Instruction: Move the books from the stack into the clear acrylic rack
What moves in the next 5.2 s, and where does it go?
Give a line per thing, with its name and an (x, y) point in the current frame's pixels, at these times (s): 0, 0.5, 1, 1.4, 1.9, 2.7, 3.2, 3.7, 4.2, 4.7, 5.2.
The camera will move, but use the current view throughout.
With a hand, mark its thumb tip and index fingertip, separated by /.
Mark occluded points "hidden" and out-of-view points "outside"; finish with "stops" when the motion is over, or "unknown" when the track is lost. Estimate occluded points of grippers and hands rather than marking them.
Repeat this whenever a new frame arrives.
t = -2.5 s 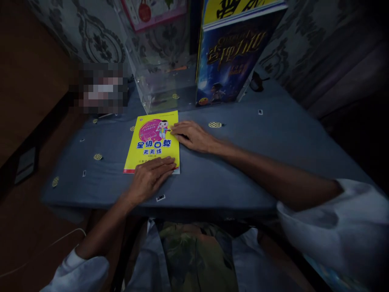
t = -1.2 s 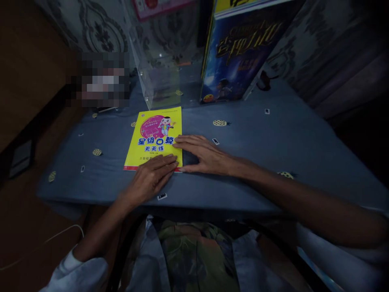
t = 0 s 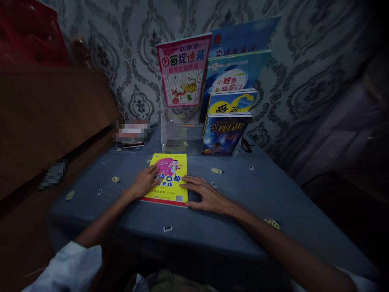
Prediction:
left hand: (160, 178)/(160, 169) (163, 163)/(161, 157) (163, 163)/(161, 157) (163, 164)/(161, 157) (163, 163)/(162, 159) (189, 162)/(192, 158) (175, 166)/(179, 159) (175, 189)/(181, 176) (175, 193)/(179, 182) (160, 168)/(155, 163) (155, 172)/(153, 168)
right hand: (185, 205)/(179, 186) (175, 172)/(177, 162) (176, 173)/(179, 158) (180, 207)/(176, 174) (182, 212)/(175, 178) (184, 205)/(177, 175) (183, 208)/(177, 177) (181, 208)/(178, 173) (181, 210)/(176, 177) (182, 212)/(178, 182) (186, 216)/(181, 177)

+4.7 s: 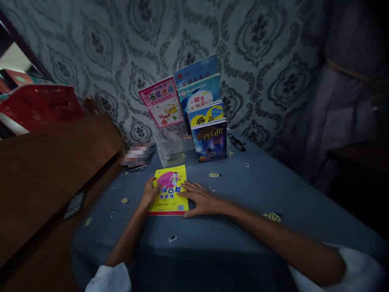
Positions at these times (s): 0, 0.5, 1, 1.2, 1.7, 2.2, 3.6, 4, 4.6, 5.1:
yellow math workbook: (169, 189) (166, 191) (168, 176) (169, 172) (168, 188) (172, 194) stops
left hand: (161, 183)/(157, 179) (156, 187)/(155, 184) (156, 174)/(156, 168) (154, 169)/(154, 164) (153, 178)/(154, 177) (158, 196)/(162, 183) (184, 174)/(189, 169) (183, 174)/(189, 169) (183, 174)/(189, 169) (175, 176)/(180, 171)
right hand: (181, 220)/(178, 193) (185, 222)/(180, 188) (183, 211)/(186, 174) (182, 196)/(179, 181) (186, 172)/(182, 172) (190, 177)/(183, 175) (184, 186)/(181, 179) stops

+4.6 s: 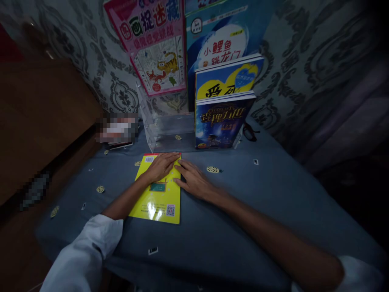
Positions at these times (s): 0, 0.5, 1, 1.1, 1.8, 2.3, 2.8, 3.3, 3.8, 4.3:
left hand: (174, 162)/(182, 156) (164, 164)/(171, 158) (145, 162)/(151, 157) (145, 162)/(151, 156) (145, 161)/(150, 155) (158, 163)/(164, 160) (170, 161)/(179, 155) (172, 177)/(183, 171) (154, 176)/(160, 167) (149, 168)/(154, 161)
right hand: (174, 179)/(172, 169) (174, 179)/(173, 168) (164, 174)/(163, 164) (160, 172)/(159, 162) (173, 165)/(170, 156) (174, 165)/(171, 156) (186, 156)/(177, 146) (180, 158)/(175, 153) (176, 162)/(174, 159) (174, 168)/(171, 162)

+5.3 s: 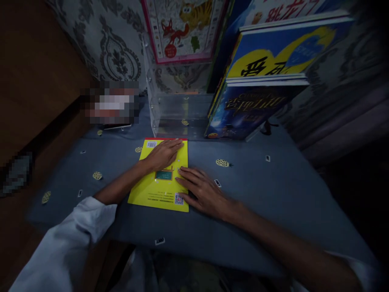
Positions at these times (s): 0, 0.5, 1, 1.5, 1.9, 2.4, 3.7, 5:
left hand: (174, 154)/(183, 146) (179, 167)/(190, 160) (151, 157)/(155, 148) (148, 155)/(152, 147) (148, 155)/(152, 146) (167, 160)/(171, 149) (144, 150)/(154, 146) (153, 161)/(161, 155)
right hand: (178, 193)/(174, 182) (177, 194)/(173, 182) (175, 187)/(172, 181) (150, 157)/(148, 145) (178, 156)/(175, 145) (183, 155)/(178, 145) (142, 175)/(136, 169) (179, 188)/(169, 182)

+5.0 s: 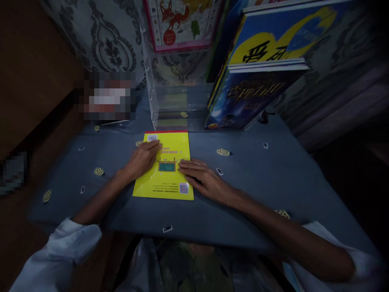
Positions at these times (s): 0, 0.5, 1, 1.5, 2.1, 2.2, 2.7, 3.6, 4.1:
yellow math workbook: (165, 164) (165, 164) (165, 164) (165, 164) (174, 182) (175, 190) (181, 204) (182, 136) (182, 133)
left hand: (155, 154)/(163, 147) (154, 189)/(169, 179) (185, 211)/(197, 201) (149, 172)/(153, 159) (156, 196)/(159, 176) (157, 215)/(161, 185) (147, 218)/(164, 209) (149, 138)/(160, 143) (156, 128)/(164, 135)
right hand: (184, 178)/(174, 173) (185, 178)/(175, 173) (186, 180)/(176, 175) (184, 173)/(178, 159) (194, 193)/(184, 174) (201, 211)/(189, 181) (211, 230)/(198, 208) (219, 142)/(204, 147) (209, 130)/(203, 137)

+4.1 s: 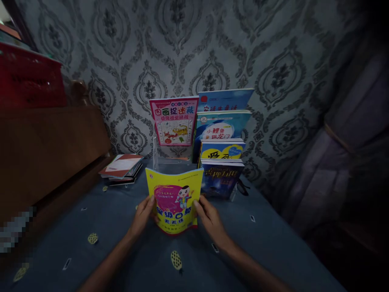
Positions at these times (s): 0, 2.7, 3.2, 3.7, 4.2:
yellow math workbook: (174, 201) (170, 106) (173, 118) stops
left hand: (156, 196)/(161, 200) (160, 108)/(160, 113) unknown

